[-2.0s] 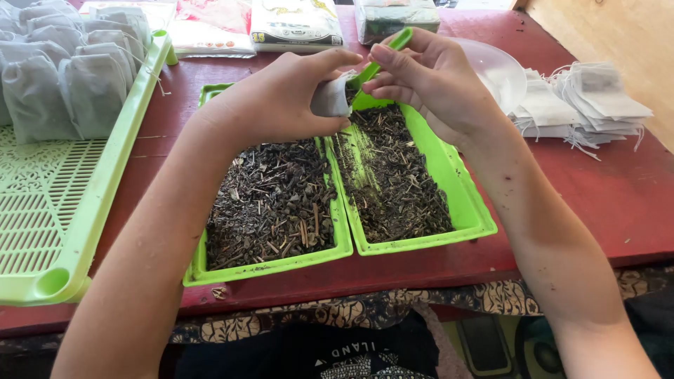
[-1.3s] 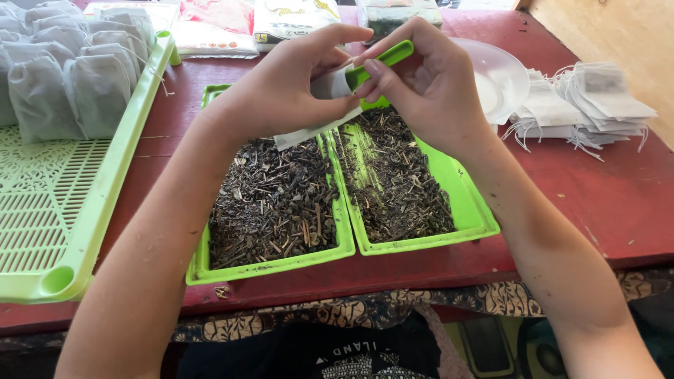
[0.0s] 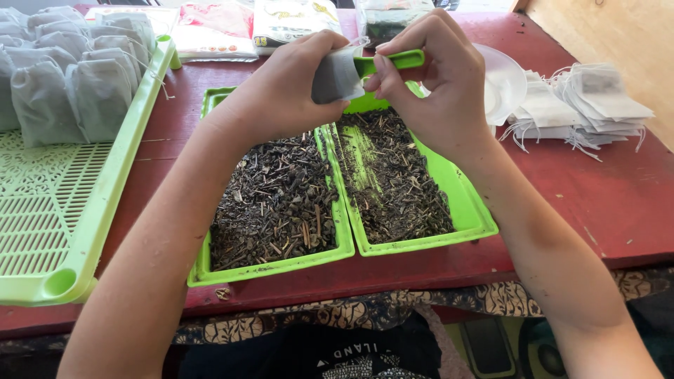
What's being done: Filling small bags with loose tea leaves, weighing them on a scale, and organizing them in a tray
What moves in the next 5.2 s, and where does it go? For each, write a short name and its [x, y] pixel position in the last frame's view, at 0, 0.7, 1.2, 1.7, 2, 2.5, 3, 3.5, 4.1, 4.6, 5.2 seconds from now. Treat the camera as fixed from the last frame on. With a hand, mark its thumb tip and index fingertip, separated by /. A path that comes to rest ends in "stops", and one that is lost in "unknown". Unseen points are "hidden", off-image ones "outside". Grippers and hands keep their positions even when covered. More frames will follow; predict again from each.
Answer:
white drawstring tea bag: [336, 79] [338, 71] [344, 86] [349, 105] [348, 110] [351, 107] [350, 99] [348, 90] [325, 66] [286, 52] [290, 54]
green plastic soup spoon: [373, 65] [381, 47] [383, 55] [389, 76] [398, 80] [424, 74] [402, 63] [422, 62] [437, 67] [422, 80] [384, 108]
left hand: [345, 104]/[347, 62] [351, 109]/[337, 61] [350, 121]/[351, 76] [358, 140]/[357, 107] [357, 146]/[364, 111] [362, 138]/[360, 110] [367, 132]/[373, 112] [366, 118]/[365, 105] [346, 52]/[357, 55] outside outside
right hand: [378, 57]/[388, 62] [399, 38]/[405, 40] [386, 39]/[405, 46] [395, 21]/outside [405, 4]/outside outside/[445, 23] [427, 2]/[424, 1] outside/[452, 28] outside/[465, 35] outside/[445, 37] [396, 55]/[374, 57]

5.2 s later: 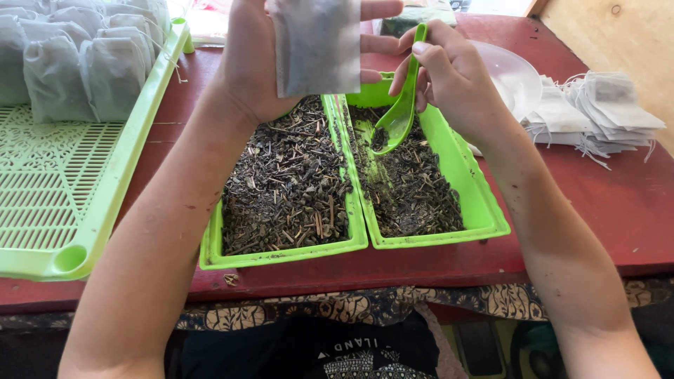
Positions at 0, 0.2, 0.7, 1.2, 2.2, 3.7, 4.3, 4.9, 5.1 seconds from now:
white drawstring tea bag: [317, 44] [334, 53] [322, 45] [325, 43] [337, 52] [340, 53] [338, 56] stops
green plastic soup spoon: [404, 105] [406, 106] [404, 104] [408, 83] [389, 152] [394, 171] [395, 177] [402, 180] [402, 181]
left hand: outside outside/[406, 24] outside/[398, 34] outside/[369, 50] [349, 13]/[369, 53] [352, 13]/[373, 57] [350, 30]/[362, 39] [349, 28]/[360, 33] [349, 27]/[361, 33]
right hand: [422, 52]/[399, 53] [419, 49]/[398, 54] [424, 51]/[400, 54] [423, 46]/[421, 52] [410, 118]/[392, 125] [411, 137]/[398, 144] [403, 144]/[394, 151] [404, 149]/[398, 156] [403, 147]/[396, 157]

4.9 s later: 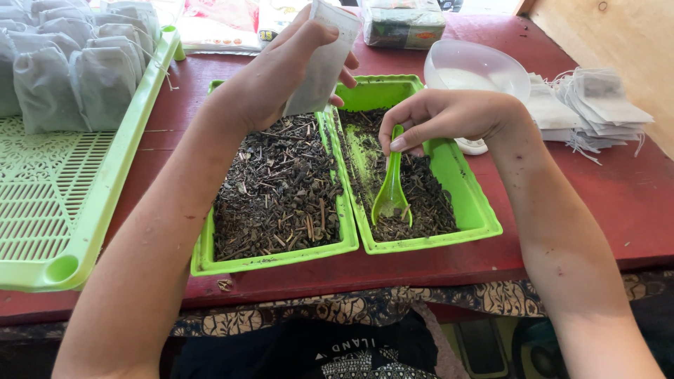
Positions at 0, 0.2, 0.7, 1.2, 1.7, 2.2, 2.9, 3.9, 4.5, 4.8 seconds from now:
white drawstring tea bag: [322, 62] [323, 63] [321, 63] [321, 66] [320, 65] [322, 60] [323, 64] [326, 64] [332, 79] [334, 82]
green plastic soup spoon: [393, 181] [393, 181] [388, 148] [387, 86] [391, 85] [413, 95] [438, 173] [419, 175] [411, 118] [410, 118]
left hand: [333, 32]/[345, 37] [333, 32]/[347, 37] [331, 34]/[346, 43] [332, 35]/[343, 39] [329, 36]/[346, 43] [329, 27]/[359, 61] [332, 26]/[357, 62] [334, 33]/[349, 43] [350, 57]/[369, 62] [351, 59]/[367, 61]
right hand: [394, 150]/[388, 157] [393, 149]/[387, 158] [395, 111]/[387, 115] [410, 63]/[404, 62] [418, 79]/[405, 70] [456, 92]/[446, 82] [478, 152]/[453, 157] [421, 166]/[423, 178] [412, 107]/[409, 120] [416, 109]/[412, 118]

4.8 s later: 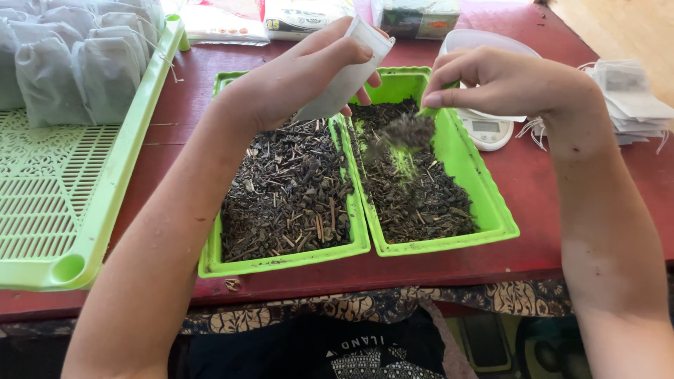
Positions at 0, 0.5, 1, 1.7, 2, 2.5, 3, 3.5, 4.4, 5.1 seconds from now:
white drawstring tea bag: [347, 76] [357, 80] [360, 93] [357, 93] [355, 97] [349, 89] [349, 92] [351, 95] [349, 95] [322, 63]
green plastic soup spoon: [424, 114] [442, 98] [457, 70] [409, 68] [388, 70] [364, 41] [363, 42] [367, 41] [372, 34] [455, 98]
left hand: [366, 52]/[382, 54] [380, 81]/[383, 78] [385, 123]/[391, 76] [384, 125]/[390, 74] [380, 122]/[384, 77] [383, 100]/[381, 61] [380, 104]/[387, 54] [377, 118]/[386, 68] [381, 111]/[389, 66] [365, 18]/[365, 32]
right hand: [431, 103]/[425, 113] [441, 85]/[452, 99] [452, 48]/[455, 71] [404, 55]/[416, 67] [375, 65]/[384, 70] outside/[372, 50] outside/[377, 16] [391, 20]/[403, 42] [444, 14]/[436, 45] [446, 37]/[440, 64]

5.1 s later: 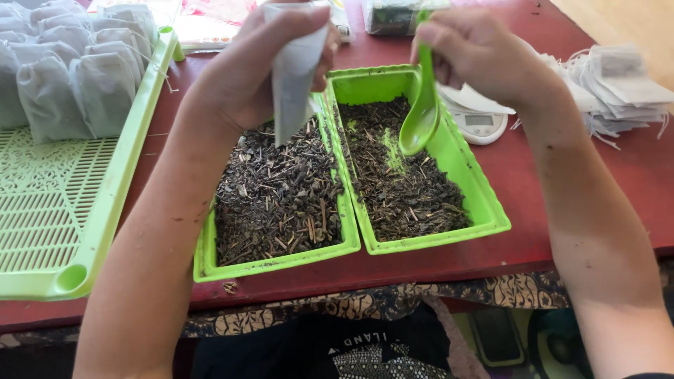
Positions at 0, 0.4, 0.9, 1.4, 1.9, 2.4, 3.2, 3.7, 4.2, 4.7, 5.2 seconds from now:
white drawstring tea bag: [296, 69] [290, 75] [307, 78] [337, 74] [358, 43] [354, 41] [359, 29] [374, 32] [353, 27] stops
green plastic soup spoon: [424, 97] [390, 138] [390, 138] [390, 138] [390, 138] [390, 138] [390, 138] [390, 138] [390, 138] [395, 133] [388, 86]
left hand: [331, 24]/[337, 37] [320, 19]/[313, 40] [346, 33]/[330, 32] [318, 33]/[333, 37] [350, 68]/[365, 45] [353, 72]/[357, 47] [359, 70]/[356, 57] [369, 80]/[355, 53] [349, 62]/[341, 49] [344, 62]/[339, 49] [343, 63]/[338, 51]
right hand: [424, 35]/[420, 62] [395, 105]/[401, 100] [349, 123]/[357, 116] [366, 67]/[368, 82] [393, 30]/[400, 47] [363, 70]/[363, 55] [364, 68]/[357, 56] [362, 73]/[384, 65] [364, 102]/[381, 98] [367, 109]/[378, 100] [399, 77]/[421, 67]

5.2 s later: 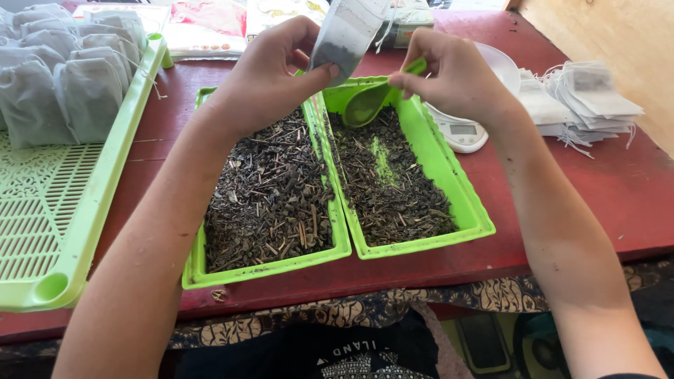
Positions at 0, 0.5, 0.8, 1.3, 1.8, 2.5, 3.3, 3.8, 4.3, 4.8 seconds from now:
white drawstring tea bag: [348, 37] [350, 41] [352, 40] [351, 41] [350, 42] [347, 66] [345, 88] [345, 81] [349, 86] [352, 83]
green plastic soup spoon: [381, 93] [395, 170] [393, 177] [393, 188] [397, 172] [412, 103] [397, 83] [394, 62] [408, 50] [410, 31]
left hand: [337, 69]/[332, 57] [336, 74]/[334, 63] [336, 75]/[332, 65] [336, 76]/[332, 67] [337, 75]/[333, 65] [320, 89]/[322, 70] [322, 96]/[331, 78] [329, 99]/[330, 78] [333, 105]/[341, 88] [334, 104]/[346, 85]
right hand: [391, 84]/[412, 75] [411, 157]/[425, 149] [400, 168]/[396, 172] [385, 188]/[398, 190] [393, 167]/[402, 171] [418, 96]/[427, 106] [401, 79]/[415, 87] [429, 19]/[412, 33] outside/[435, 20] outside/[480, 21]

